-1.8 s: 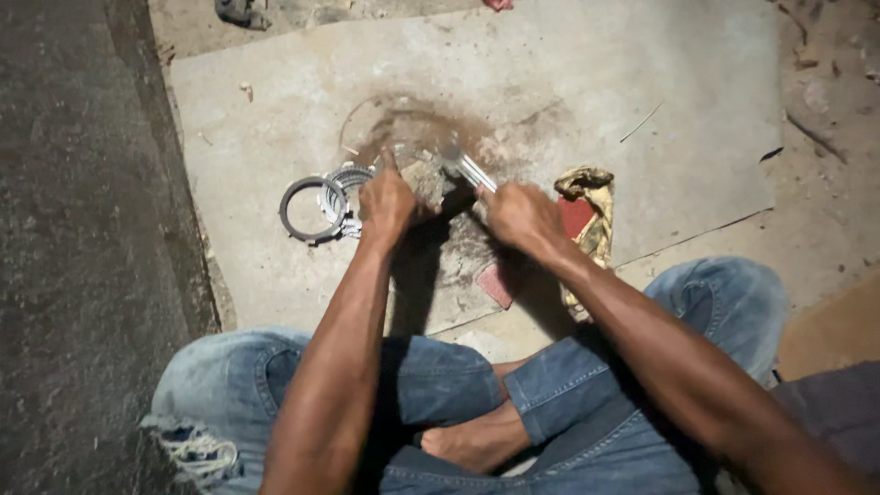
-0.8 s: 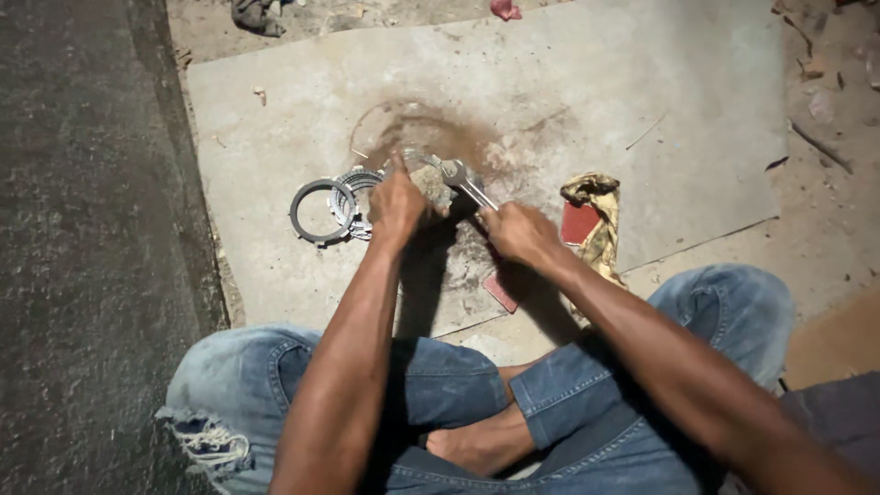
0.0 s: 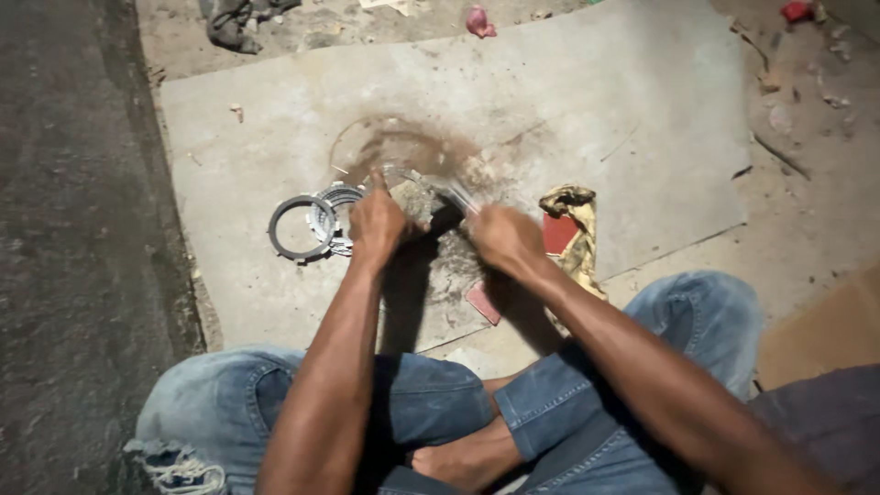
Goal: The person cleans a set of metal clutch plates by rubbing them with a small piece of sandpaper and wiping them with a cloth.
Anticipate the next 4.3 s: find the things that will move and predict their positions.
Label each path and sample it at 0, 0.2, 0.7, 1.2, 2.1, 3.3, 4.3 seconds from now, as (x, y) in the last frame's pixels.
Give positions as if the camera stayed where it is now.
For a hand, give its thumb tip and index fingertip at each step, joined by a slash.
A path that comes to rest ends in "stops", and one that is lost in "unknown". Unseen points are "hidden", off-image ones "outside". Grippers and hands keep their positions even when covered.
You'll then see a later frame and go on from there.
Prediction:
silver open-ended wrench: (467, 205) (475, 179) (472, 186) (468, 204) (474, 176) (517, 175) (530, 215)
stained yellow cloth: (576, 241) (576, 241) (576, 241) (576, 241) (576, 241) (576, 241) (563, 252)
left hand: (390, 203)/(370, 164) (391, 205)/(371, 168) (419, 224)/(368, 170) (402, 210)/(363, 165) (418, 225)/(364, 168) (418, 226)/(365, 159) (368, 210)/(411, 162)
right hand: (470, 211)/(489, 237) (482, 191)/(490, 223) (474, 199)/(493, 229) (464, 217)/(492, 245) (474, 192)/(492, 222) (497, 188)/(513, 212) (512, 206)/(518, 191)

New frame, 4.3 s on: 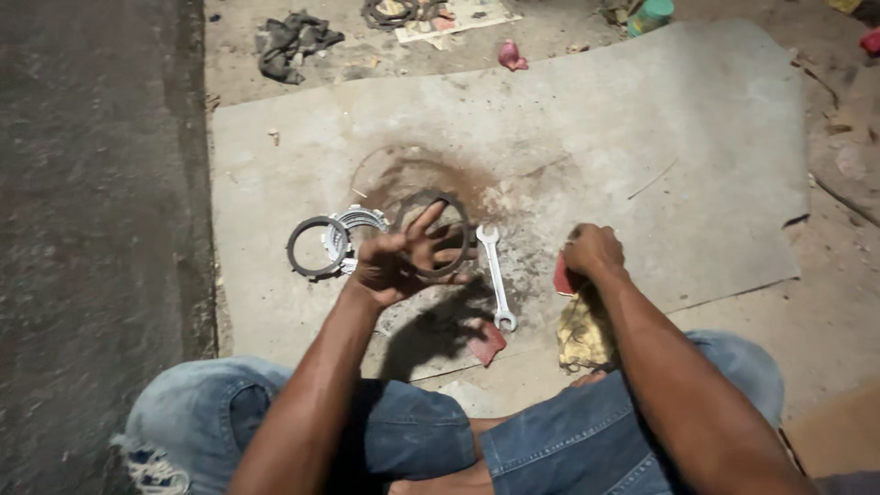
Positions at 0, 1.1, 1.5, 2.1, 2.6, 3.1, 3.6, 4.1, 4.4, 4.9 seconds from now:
dark grey clutch plate ring: (433, 235) (480, 257) (460, 242) (455, 238) (472, 246) (457, 234) (446, 219) (492, 254) (468, 244) (469, 229)
stained yellow cloth: (584, 313) (485, 191) (488, 215) (485, 228) (477, 203) (477, 238) (481, 236) (501, 219) (493, 226) (512, 216)
left hand: (396, 243)/(449, 199) (445, 203)/(487, 229) (424, 193)/(484, 200) (419, 193)/(472, 201) (446, 192)/(491, 220) (424, 190)/(469, 197) (397, 189)/(457, 181) (459, 203)/(506, 218) (431, 197)/(477, 212) (422, 190)/(475, 205)
right hand: (565, 250)/(574, 236) (476, 221)/(485, 216) (508, 292)/(483, 286) (490, 289)/(471, 280) (496, 228)/(479, 211) (481, 263)/(479, 250) (484, 257)/(481, 247) (494, 213)/(494, 204) (465, 279)/(455, 271) (488, 239)/(487, 233)

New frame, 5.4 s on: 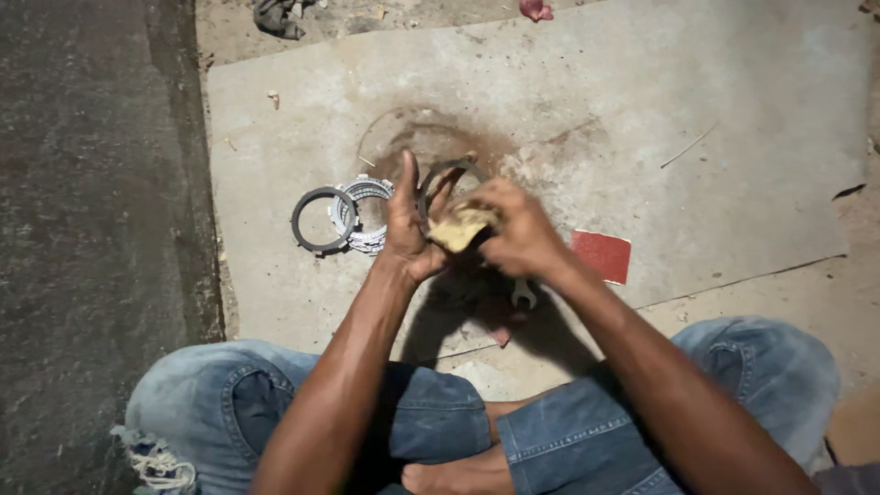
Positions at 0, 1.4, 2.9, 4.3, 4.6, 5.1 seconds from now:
dark grey clutch plate ring: (455, 201) (391, 184) (449, 228) (449, 241) stops
stained yellow cloth: (463, 227) (519, 193) (523, 221) stops
small folded red sandpaper piece: (499, 325) (499, 325) (423, 232) (421, 232) (419, 244) (420, 244)
left hand: (403, 153)/(476, 159) (338, 149)/(400, 136) (413, 175)/(467, 177) (414, 192)/(462, 206) (408, 197)/(467, 207) (403, 196)/(471, 207)
right hand: (479, 242)/(460, 206) (569, 219)/(543, 204) (452, 252)/(420, 219) (434, 258)/(417, 227) (436, 254)/(417, 223) (436, 256)/(426, 236)

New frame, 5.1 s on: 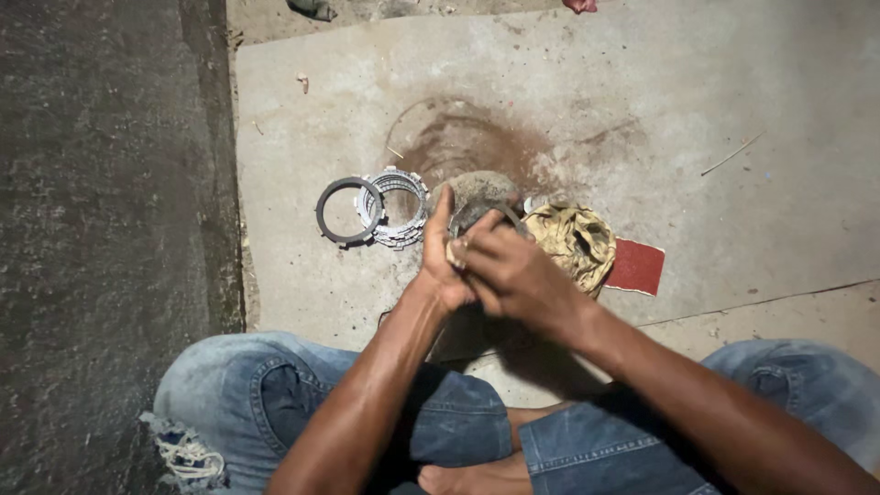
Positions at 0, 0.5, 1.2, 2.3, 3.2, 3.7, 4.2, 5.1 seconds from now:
dark grey clutch plate ring: (488, 243) (486, 252) (485, 252) (488, 255) (485, 268) (486, 257) (487, 241) (485, 238)
small folded red sandpaper piece: (455, 253) (460, 252) (459, 250) (460, 253) (464, 241) (462, 243) (484, 239) (527, 230)
left hand: (436, 197)/(507, 213) (445, 197)/(511, 214) (444, 195)/(510, 213) (450, 203)/(509, 221) (461, 198)/(506, 217) (457, 185)/(526, 207) (453, 172)/(518, 199) (448, 178)/(519, 191)
right hand: (473, 268)/(465, 248) (477, 268)/(467, 246) (478, 270)/(463, 241) (475, 283)/(461, 251) (477, 274)/(465, 248) (482, 282)/(462, 252) (508, 260)/(496, 242) (530, 188)/(512, 192)

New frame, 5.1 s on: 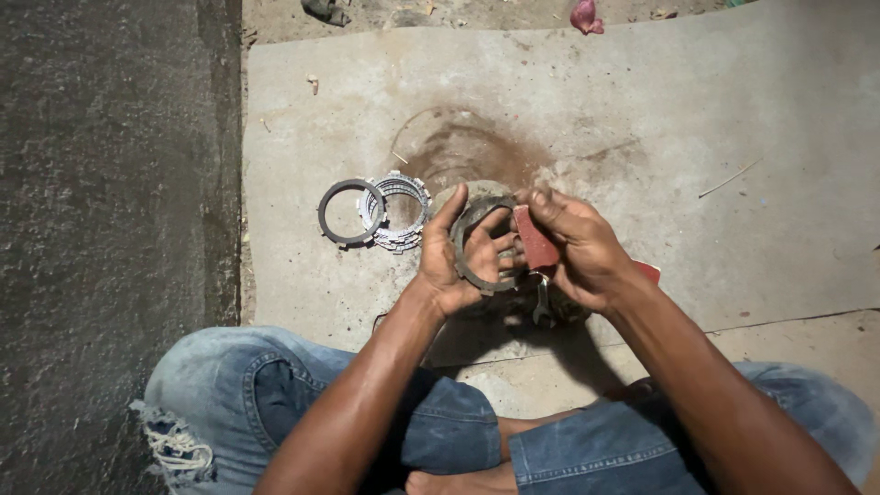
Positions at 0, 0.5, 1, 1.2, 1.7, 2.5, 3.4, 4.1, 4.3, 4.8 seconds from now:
dark grey clutch plate ring: (491, 245) (496, 246) (494, 246) (493, 251) (502, 247) (496, 243) (498, 253) stops
small folded red sandpaper piece: (535, 238) (561, 235) (540, 240) (504, 264) (475, 285) (482, 292) (481, 279) (490, 267) (481, 283) (484, 291)
left hand: (458, 184)/(527, 200) (463, 186)/(535, 202) (462, 182)/(529, 209) (461, 186)/(523, 202) (455, 188)/(515, 211) (469, 195)/(522, 208) (462, 198)/(526, 209) (474, 203)/(531, 224) (464, 207)/(523, 222) (467, 200)/(531, 196)
right hand: (538, 197)/(520, 201) (548, 207)/(525, 198) (537, 199)/(513, 208) (493, 235)/(486, 215) (465, 261)/(478, 250) (469, 260)/(483, 254) (474, 253)/(482, 249) (476, 238)/(491, 242) (476, 240)/(492, 247) (478, 252)/(486, 253)

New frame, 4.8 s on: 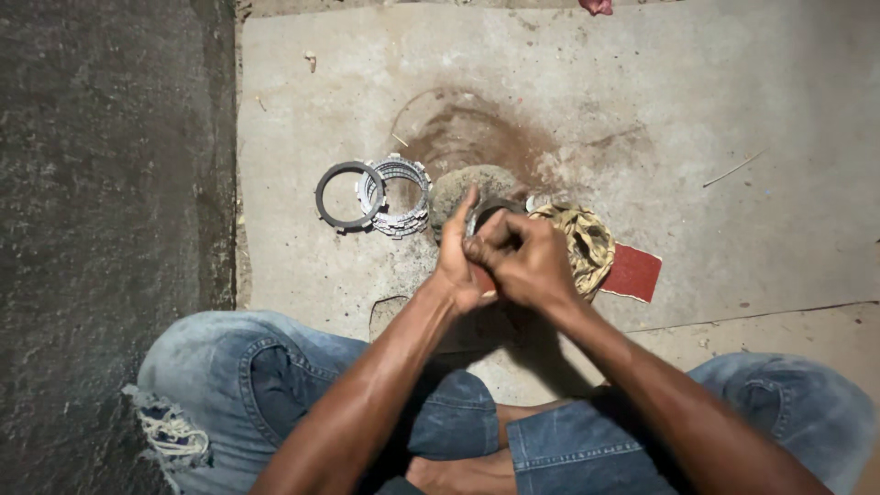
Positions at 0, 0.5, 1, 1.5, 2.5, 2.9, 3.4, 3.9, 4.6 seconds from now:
dark grey clutch plate ring: (499, 243) (494, 234) (488, 221) (486, 216) (497, 246) (490, 232) (499, 220) (499, 227) (490, 227)
small folded red sandpaper piece: (481, 275) (480, 280) (476, 278) (477, 251) (488, 234) (480, 251) (498, 218) (481, 243) (474, 275)
left hand: (467, 181)/(534, 178) (474, 181)/(523, 192) (474, 163)/(524, 173) (468, 166)/(503, 180) (495, 184)/(525, 186) (479, 174)/(505, 203) (464, 155)/(528, 184) (478, 178)/(535, 184) (465, 176)/(523, 185)
right hand: (476, 235)/(485, 237) (472, 241)/(484, 238) (470, 241)/(486, 242) (465, 221)/(482, 225) (477, 204)/(492, 210) (478, 215)/(492, 219) (501, 199)/(508, 201) (474, 219)/(482, 218) (471, 235)/(485, 235)

